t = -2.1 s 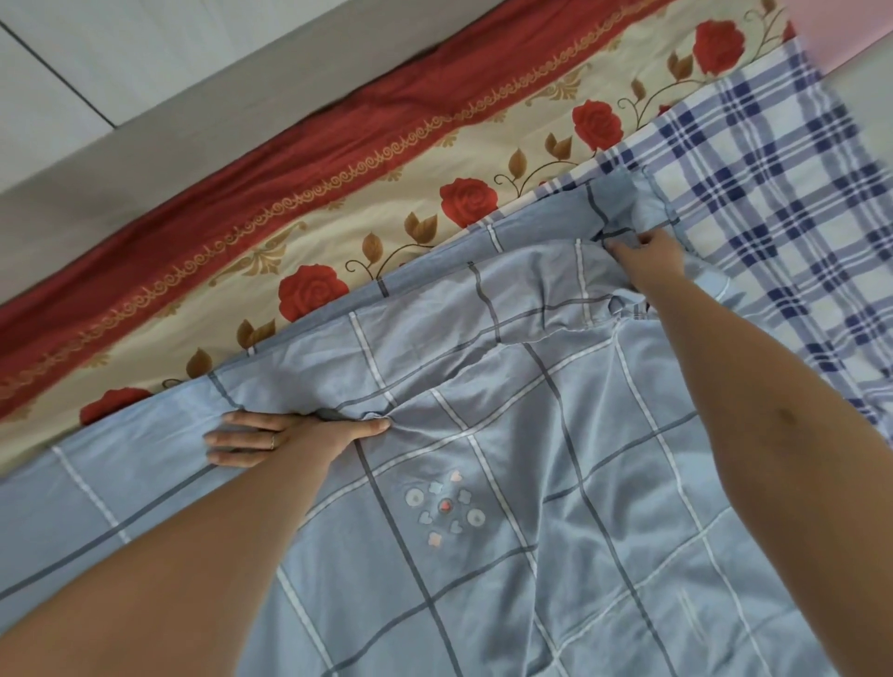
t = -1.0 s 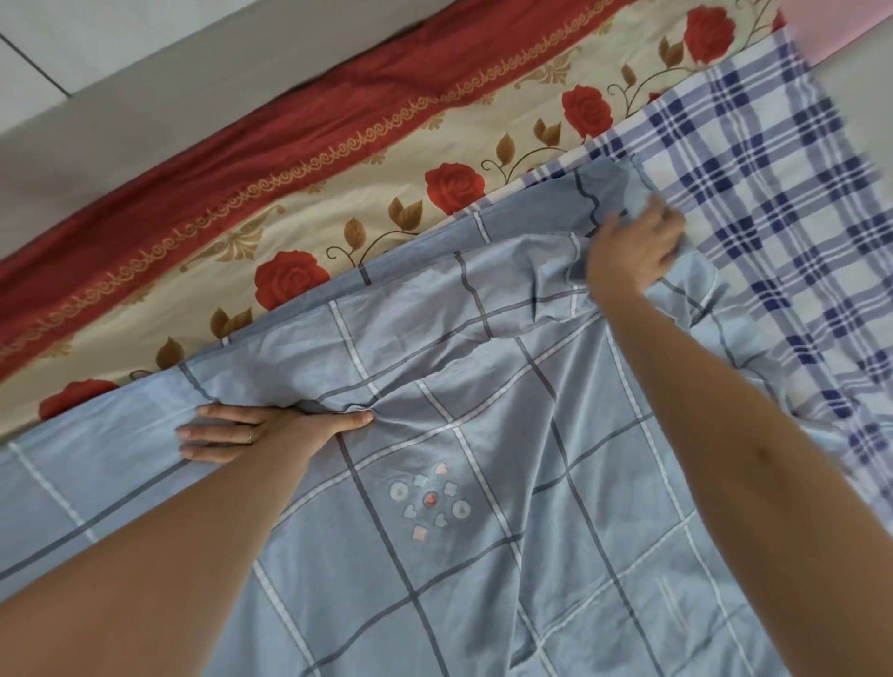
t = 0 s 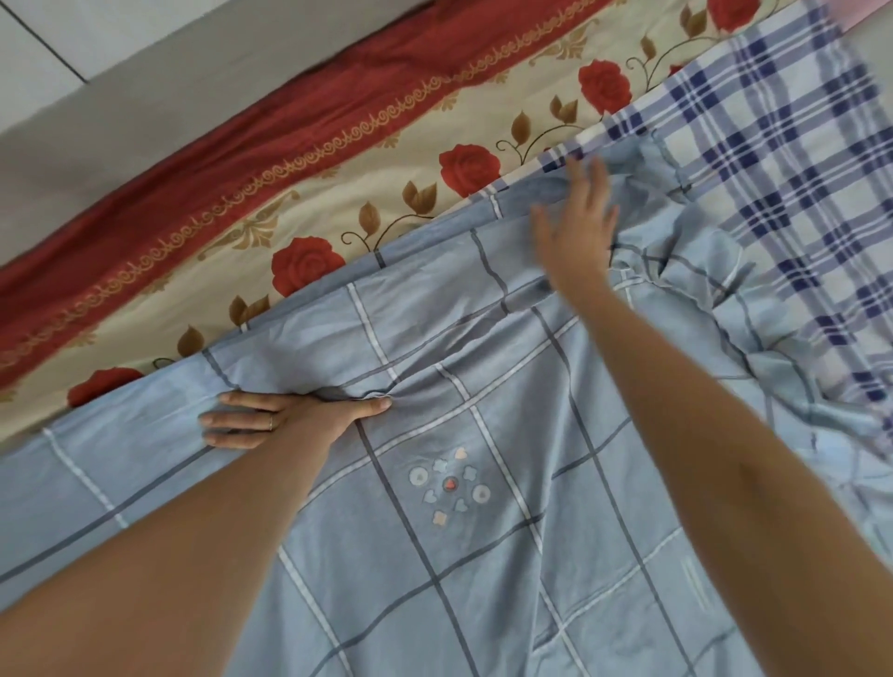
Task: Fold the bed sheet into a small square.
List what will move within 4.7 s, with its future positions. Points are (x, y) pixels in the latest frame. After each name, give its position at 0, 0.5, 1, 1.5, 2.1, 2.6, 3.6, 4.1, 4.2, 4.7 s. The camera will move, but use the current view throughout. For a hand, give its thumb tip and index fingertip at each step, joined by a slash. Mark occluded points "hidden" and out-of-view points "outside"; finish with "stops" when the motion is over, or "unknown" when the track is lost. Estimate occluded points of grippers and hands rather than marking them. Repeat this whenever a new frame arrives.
light blue grid-patterned bed sheet: (453, 496) (429, 538) (464, 634) outside outside outside outside outside outside outside
left hand: (393, 401)/(271, 399) (389, 384)/(256, 388) (362, 440)/(274, 410) outside outside/(813, 617) outside/(840, 617) outside/(842, 612) outside/(855, 615) outside/(858, 617) outside/(855, 609)
right hand: (546, 207)/(579, 163) (549, 315)/(585, 283) outside outside outside outside outside outside outside outside

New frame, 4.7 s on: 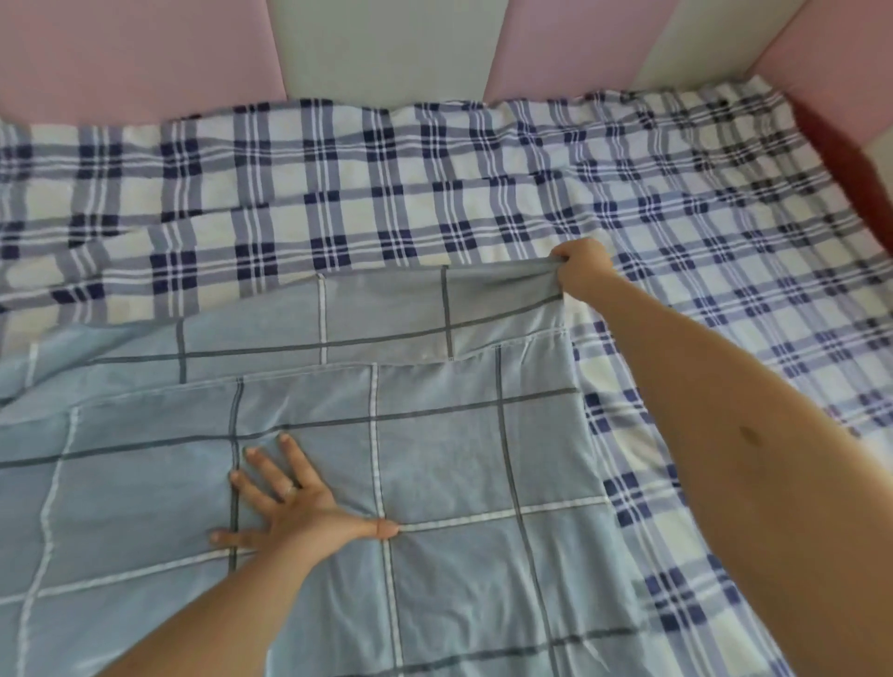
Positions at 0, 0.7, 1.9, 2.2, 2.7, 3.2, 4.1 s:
light blue grid-patterned bed sheet: (349, 558) (346, 582) (320, 664) (350, 654) (332, 602) outside (322, 660)
left hand: (417, 528)/(277, 438) (419, 528)/(283, 434) (415, 555)/(290, 447) (415, 550)/(290, 447) (424, 542)/(298, 438) (417, 541)/(293, 451) (418, 552)/(289, 448)
right hand: (575, 276)/(551, 273) (454, 367)/(468, 311) outside (572, 578)/(591, 524) (534, 373)/(549, 344) outside (435, 479)/(448, 434)

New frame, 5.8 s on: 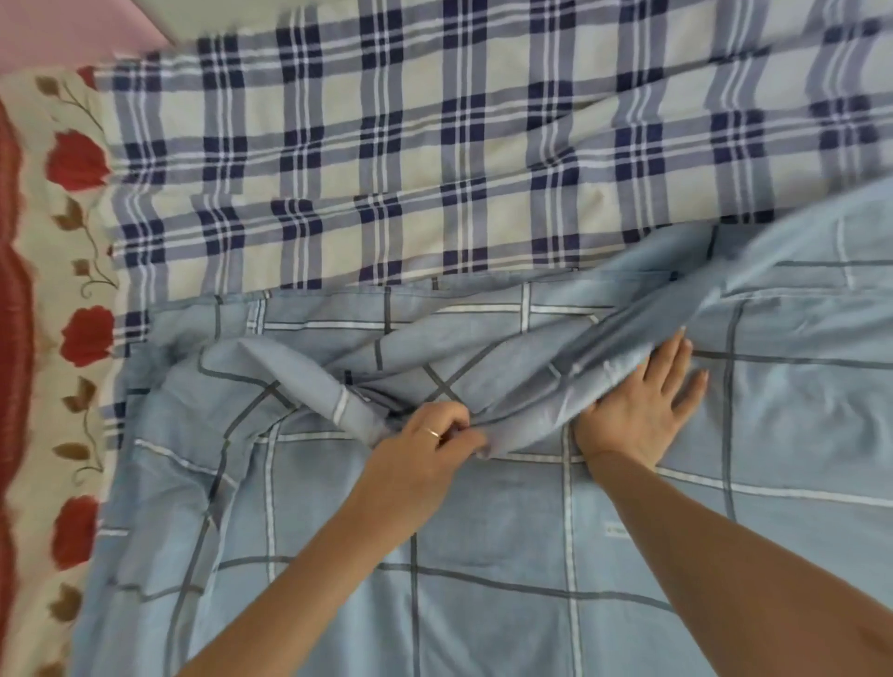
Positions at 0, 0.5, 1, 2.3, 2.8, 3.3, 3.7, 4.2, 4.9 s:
light blue grid-patterned bed sheet: (474, 516) (484, 522) (491, 524) (509, 507) (508, 532) (493, 522) (476, 525) (496, 530) (488, 516)
left hand: (459, 449)/(481, 435) (419, 308)/(418, 300) (378, 269)/(371, 277) (491, 376)/(504, 330) (514, 444)/(548, 431) (401, 294)/(406, 296) (402, 364)/(399, 358) (399, 398)/(416, 394) (376, 268)/(358, 254)

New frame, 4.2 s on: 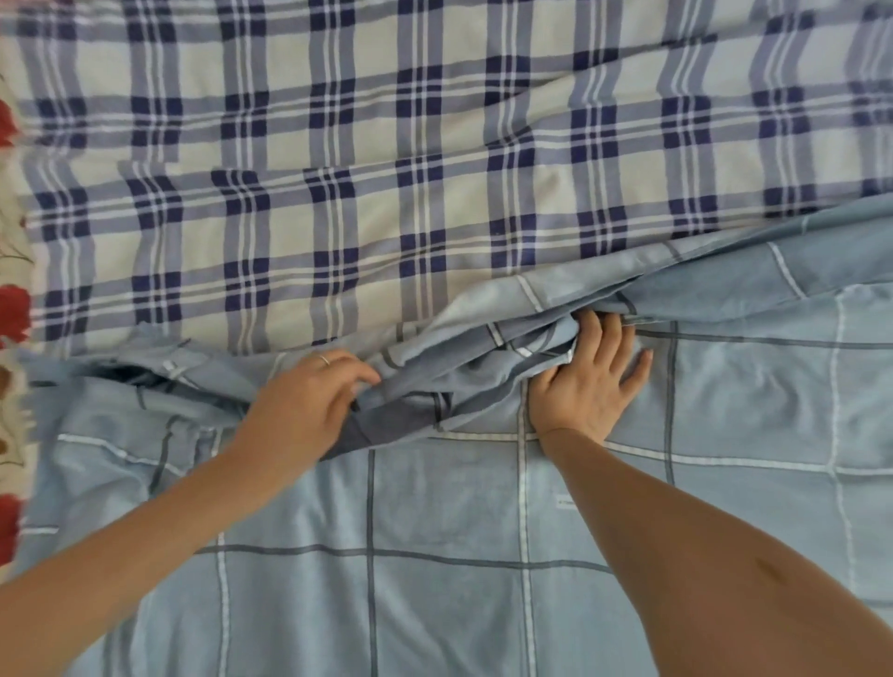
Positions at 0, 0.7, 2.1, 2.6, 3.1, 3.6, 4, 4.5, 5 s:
light blue grid-patterned bed sheet: (453, 510) (447, 496) (425, 526) (420, 501) (429, 513) (428, 474) (443, 452) (502, 430) (499, 449)
left hand: (355, 382)/(374, 377) (330, 247)/(311, 232) (241, 364)/(218, 341) (176, 316)/(180, 349) (335, 470)/(343, 395) (138, 221)/(143, 175) (426, 262)/(418, 214) (567, 266)/(599, 229) (487, 562)/(485, 496)
right hand: (556, 349)/(589, 316) (562, 356)/(592, 318) (560, 359)/(594, 318) (559, 359)/(591, 318) (559, 357)/(592, 317) (559, 350)/(609, 299) (541, 350)/(587, 297) (553, 348)/(590, 302) (560, 341)/(597, 295)

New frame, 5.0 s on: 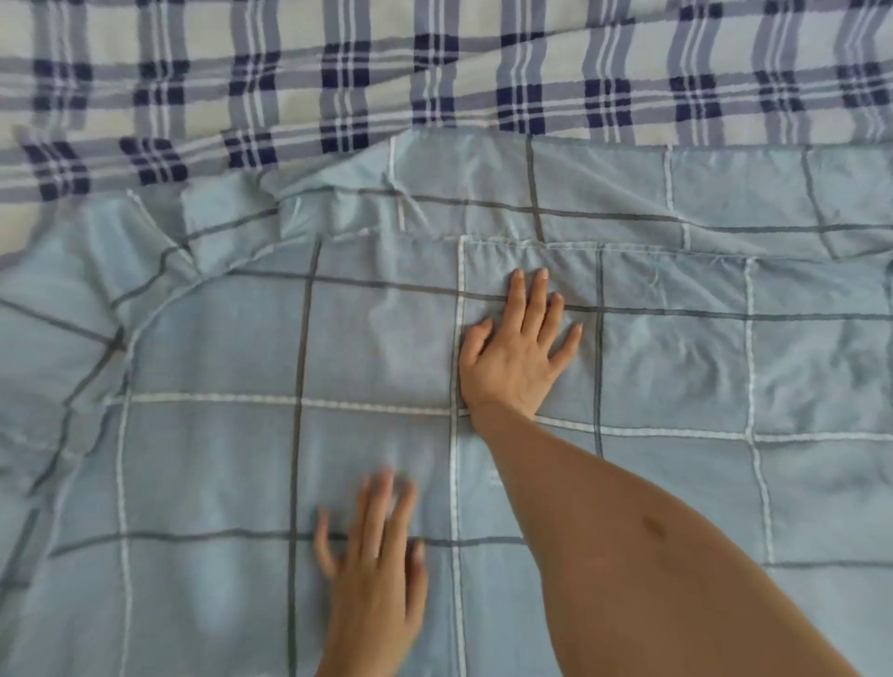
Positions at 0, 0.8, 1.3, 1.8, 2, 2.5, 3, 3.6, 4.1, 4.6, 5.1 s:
light blue grid-patterned bed sheet: (426, 433) (482, 622) outside outside outside outside outside hidden hidden hidden hidden
left hand: (414, 550)/(411, 482) (403, 668)/(390, 590) outside/(405, 644) outside outside outside outside outside unknown
right hand: (487, 323)/(522, 276) (502, 532)/(514, 460) outside outside outside outside outside unknown

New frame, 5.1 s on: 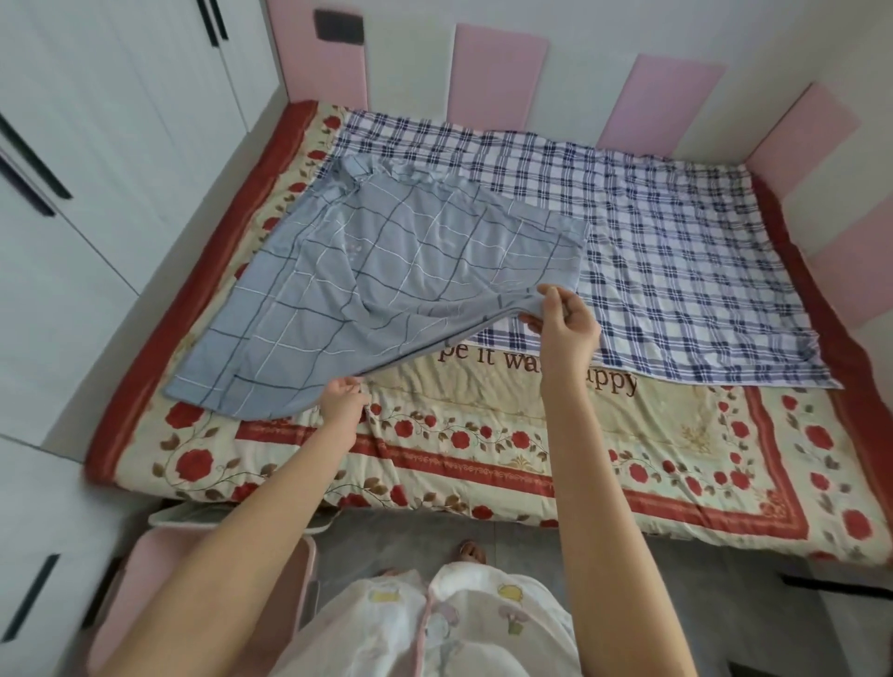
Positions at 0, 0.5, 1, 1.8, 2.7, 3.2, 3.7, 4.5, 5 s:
light blue grid-patterned bed sheet: (391, 272) (398, 240) (494, 192) (478, 221) (454, 250) (426, 232) (453, 234) (443, 242) (449, 205)
left hand: (366, 398)/(360, 386) (389, 337)/(382, 337) (386, 222)/(393, 217) (429, 185)/(440, 176) (446, 170)/(455, 170) (408, 288)/(411, 277) (384, 253)/(390, 247) (387, 256)/(381, 242) (399, 274)/(409, 267)
right hand: (552, 296)/(540, 291) (578, 206)/(566, 208) (652, 191)/(647, 189) (615, 260)/(637, 254) (471, 175)/(465, 166) (518, 180)/(485, 184) (515, 235)/(518, 235) (479, 167)/(445, 174) (554, 51)/(518, 41)

